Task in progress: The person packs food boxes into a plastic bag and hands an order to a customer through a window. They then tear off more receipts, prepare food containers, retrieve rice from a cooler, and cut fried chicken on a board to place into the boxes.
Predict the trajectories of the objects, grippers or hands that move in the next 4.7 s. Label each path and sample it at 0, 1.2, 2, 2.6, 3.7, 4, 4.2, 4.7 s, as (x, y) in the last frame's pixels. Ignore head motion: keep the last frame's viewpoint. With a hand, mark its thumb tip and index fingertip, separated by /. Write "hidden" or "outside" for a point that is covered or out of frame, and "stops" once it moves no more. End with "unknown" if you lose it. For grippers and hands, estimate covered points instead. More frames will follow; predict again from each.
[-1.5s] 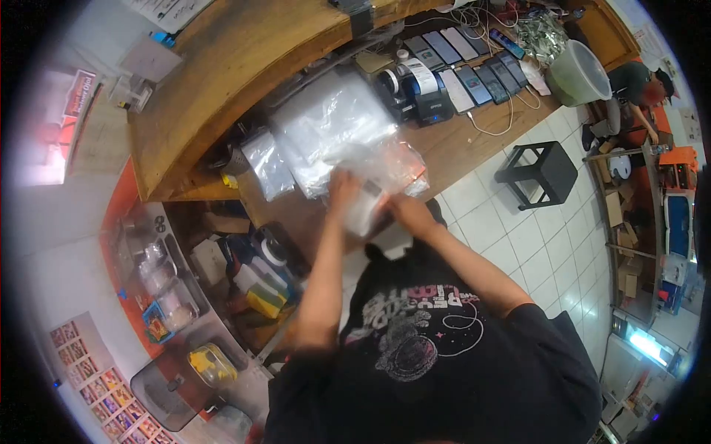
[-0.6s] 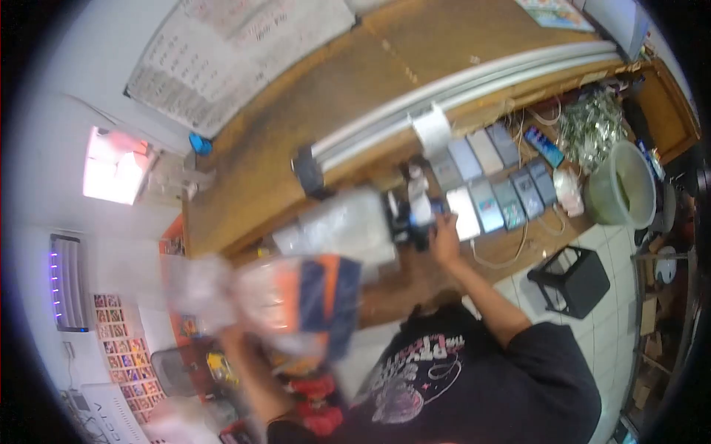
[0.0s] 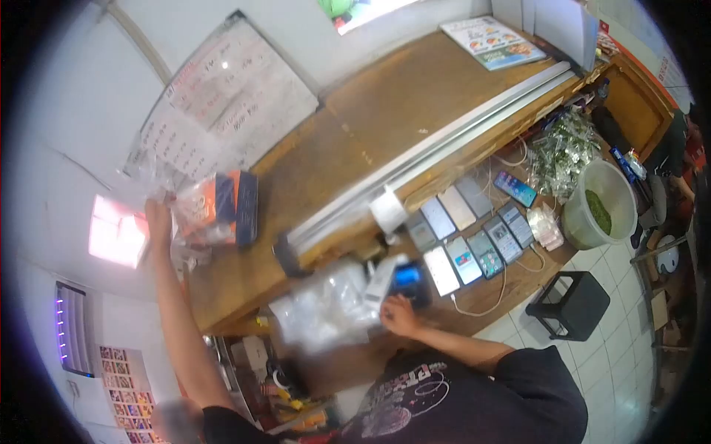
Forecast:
clear plastic bag with orange and navy food boxes: (213, 209) (226, 229) stops
white printed receipt strip: (380, 283) (359, 353) (385, 335) (372, 387) (368, 352) (368, 348) (353, 355) (325, 336)
torn white order receipt: hidden hidden hidden hidden (344, 282) (329, 273) (318, 256) (319, 251)
left hand: (164, 195)/(167, 196) (345, 419)/(340, 416) (354, 366)/(355, 357) (362, 379)/(365, 374) (357, 326)/(369, 325) (366, 330)/(346, 310) (349, 348)/(324, 327) (322, 343)/(312, 333)
right hand: (382, 312)/(385, 309) (338, 303)/(334, 298) (394, 316)/(389, 306) (366, 384)/(368, 376) (321, 246)/(308, 236) (320, 250)/(311, 243) (314, 254)/(308, 241) (323, 326)/(316, 317)

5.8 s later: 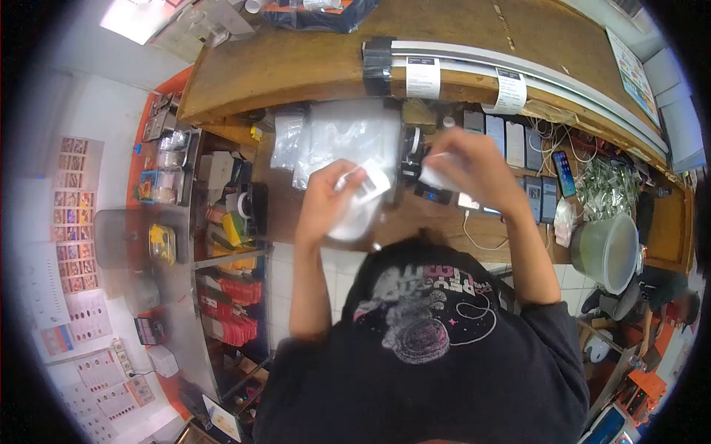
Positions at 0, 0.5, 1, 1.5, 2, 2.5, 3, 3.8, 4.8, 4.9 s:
white printed receipt strip: (360, 198) (414, 168) (431, 180) (411, 216) (416, 203) (371, 198) (417, 212) (382, 201) (328, 173) (325, 174)
torn white order receipt: hidden hidden hidden hidden hidden (429, 159) (450, 128) (460, 86) stops
short white order ticket: (439, 174) (492, 176) hidden hidden hidden hidden hidden hidden (596, 6) (591, 2)
left hand: (368, 178)/(372, 184) (377, 190)/(376, 182) (388, 185)/(385, 182) (411, 201)/(409, 203) (405, 196)/(404, 175) (375, 168)/(378, 170) (435, 183)/(434, 190) (393, 204)/(387, 179) (331, 186)/(321, 159) (327, 186)/(316, 160)
right hand: (431, 171)/(430, 147) (468, 138)/(463, 140) (503, 141)/(509, 128) (416, 205)/(421, 199) (443, 200)/(439, 189) (474, 150)/(475, 144) (463, 82)/(467, 66) (521, 110)/(524, 110) unknown

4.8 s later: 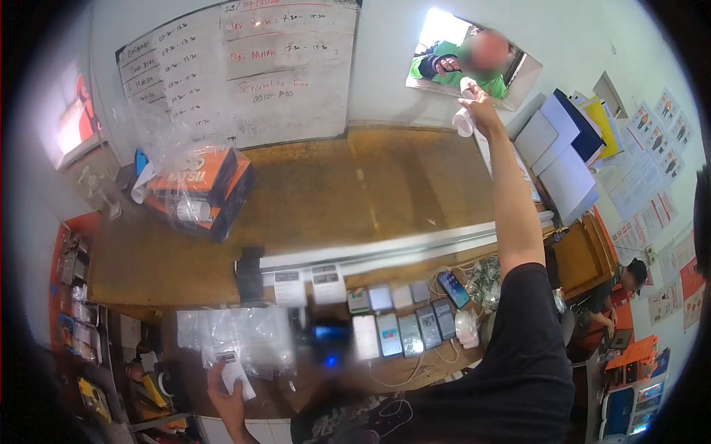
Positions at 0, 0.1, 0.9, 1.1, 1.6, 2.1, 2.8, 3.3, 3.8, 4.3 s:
white printed receipt strip: (234, 375) (232, 375) (227, 406) outside hidden hidden hidden hidden hidden hidden
short white order ticket: (462, 122) (457, 120) (257, 367) outside hidden hidden hidden hidden hidden hidden
left hand: (240, 385)/(224, 364) (236, 385)/(220, 364) (232, 415)/(214, 401) outside unknown
right hand: (460, 100)/(470, 83) (452, 98)/(461, 80) (224, 320)/(217, 319) outside unknown

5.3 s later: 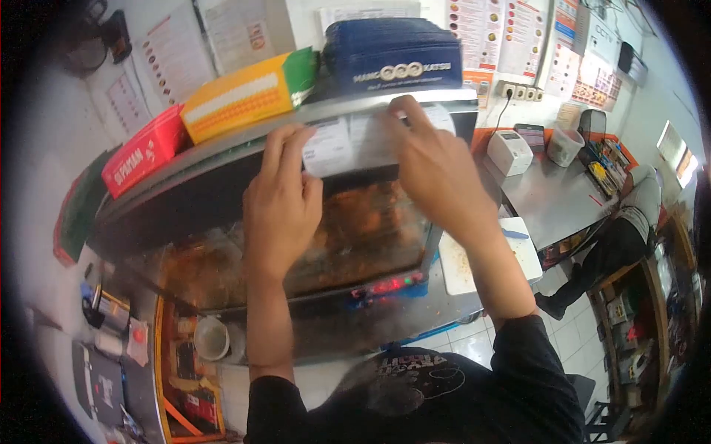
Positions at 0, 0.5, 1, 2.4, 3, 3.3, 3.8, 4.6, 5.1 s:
long curled white receipt: (440, 119) (440, 119) (440, 119) (427, 184) (444, 185) (444, 186) (445, 180) stops
left hand: (304, 175)/(310, 128) (321, 201)/(284, 151) (332, 218)/(283, 173) (434, 278)/(423, 265) (445, 283)/(428, 269) (447, 279)/(430, 265) (453, 270)/(438, 253) (452, 273)/(442, 260) (456, 267)/(447, 253)
right hand: (404, 148)/(399, 124) (413, 180)/(404, 149) (432, 218)/(430, 198) (441, 230)/(435, 223) (465, 118)/(451, 101) (459, 124)/(444, 109) (467, 121)/(450, 104) (460, 120)/(443, 101) (460, 122)/(444, 104)

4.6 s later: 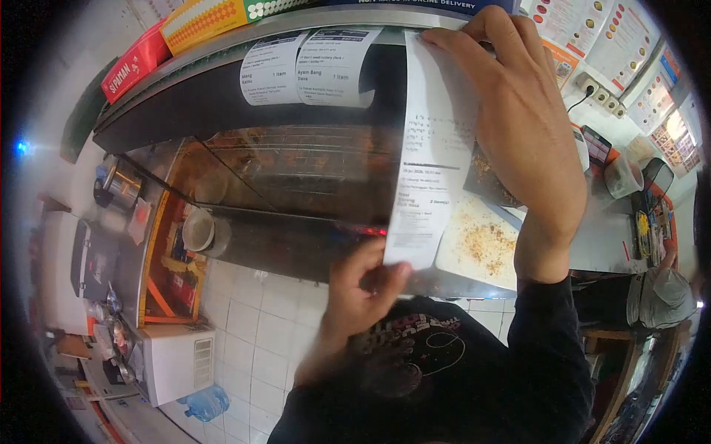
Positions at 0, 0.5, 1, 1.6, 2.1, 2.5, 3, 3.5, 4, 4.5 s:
long curled white receipt: (429, 153) (426, 155) (423, 158) (468, 137) (501, 161) (470, 222) (461, 230) (440, 236) (429, 251) (424, 255)
left hand: (404, 268)/(400, 246) (408, 265)/(407, 243) (396, 263)/(389, 234) (400, 216)/(387, 174) (418, 203)/(382, 136) (431, 205)/(427, 163) (439, 216)/(442, 186) (431, 199)/(424, 150) (430, 193)/(427, 176) (425, 190)/(413, 194)
right hand: (470, 69)/(453, 34) (468, 72)/(453, 39) (433, 79)/(439, 58) (455, 103)/(468, 85) (466, 152)/(474, 115) (480, 230)/(486, 188) (476, 215)/(478, 189) (464, 209)/(468, 162) (457, 194)/(450, 196) (442, 192)/(435, 195)

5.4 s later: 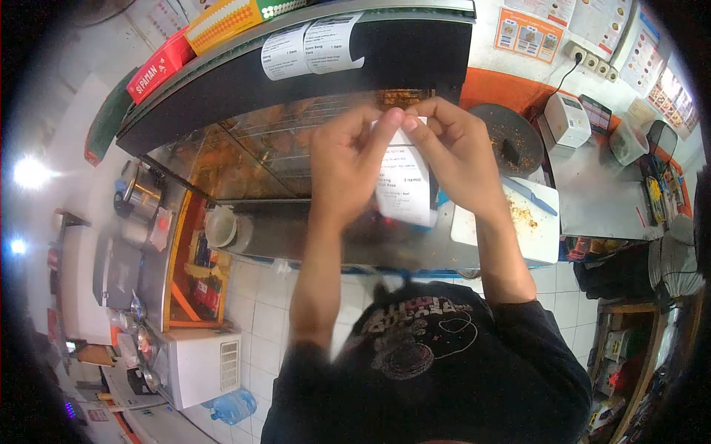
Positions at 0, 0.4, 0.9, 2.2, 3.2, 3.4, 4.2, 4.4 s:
long curled white receipt: (404, 172) (403, 172) (421, 74) (412, 57) (421, 55) stops
left hand: (398, 116)/(392, 133) (393, 126)/(388, 123) (410, 100)/(393, 79) (405, 95)/(401, 85) (407, 102)/(396, 91) (404, 101)/(389, 86) (396, 118)/(376, 94) (369, 188)/(360, 172)
right hand: (409, 120)/(406, 128) (415, 121)/(412, 127) (430, 16)/(433, 14) (433, 36)/(431, 21) (455, 40)/(430, 20) (448, 34)/(424, 15) (471, 58)/(458, 35) (489, 121)/(488, 112)

